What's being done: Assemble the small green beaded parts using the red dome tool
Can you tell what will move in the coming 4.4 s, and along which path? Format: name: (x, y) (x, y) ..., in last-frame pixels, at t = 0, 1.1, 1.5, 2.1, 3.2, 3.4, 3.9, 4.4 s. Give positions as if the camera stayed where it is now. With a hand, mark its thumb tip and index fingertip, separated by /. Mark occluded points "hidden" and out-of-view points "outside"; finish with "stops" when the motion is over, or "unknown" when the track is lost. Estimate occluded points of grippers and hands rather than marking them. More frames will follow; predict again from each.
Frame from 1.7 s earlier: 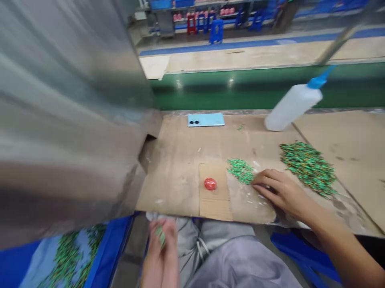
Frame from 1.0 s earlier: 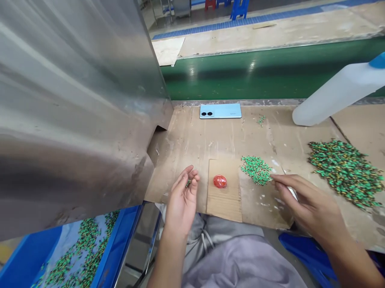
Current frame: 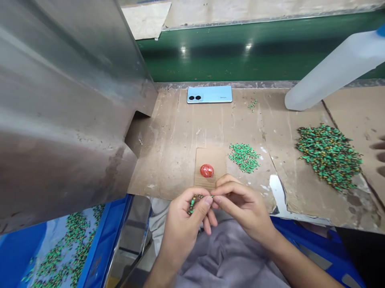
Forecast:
bunch of green beaded parts: (192, 205) (194, 189) (188, 193) (187, 194) (188, 194) (189, 198) (193, 211) (193, 213)
small green-headed pin: (212, 196) (213, 171) (213, 172) (213, 172) (229, 184) (230, 186) (216, 205) (216, 208)
left hand: (213, 196)/(213, 204) (200, 186)/(202, 183) (201, 188)/(201, 184) (202, 189)/(202, 188) (205, 189)/(202, 188) (207, 192)/(204, 192) (219, 208)/(213, 206) (216, 208)/(214, 208)
right hand: (216, 198)/(212, 199) (217, 171)/(216, 175) (217, 172)/(216, 176) (217, 172)/(216, 176) (234, 184)/(232, 189) (234, 187)/(234, 191) (217, 204)/(218, 212) (217, 206)/(219, 215)

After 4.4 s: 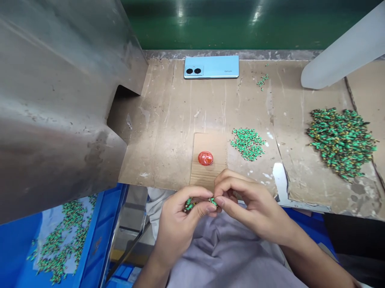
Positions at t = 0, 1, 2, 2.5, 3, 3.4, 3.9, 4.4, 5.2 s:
bunch of green beaded parts: (189, 205) (188, 206) (190, 210) (189, 211) (189, 211) (188, 216) (190, 209) (189, 211) (195, 212)
small green-headed pin: (214, 200) (215, 206) (214, 203) (214, 204) (215, 203) (215, 205) (213, 203) (216, 210) (215, 213)
left hand: (215, 200)/(212, 200) (212, 205)/(208, 205) (210, 206)/(214, 202) (209, 206)/(214, 205) (210, 207)/(216, 203) (207, 211)/(217, 206) (210, 209)/(213, 206) (218, 213)/(210, 211) (217, 214)/(211, 216)
right hand: (216, 198)/(218, 208) (217, 209)/(214, 212) (225, 205)/(216, 211) (222, 208)/(215, 214) (226, 208)/(215, 214) (227, 208)/(215, 216) (224, 209)/(216, 217) (217, 212)/(217, 212) (219, 220)/(217, 222)

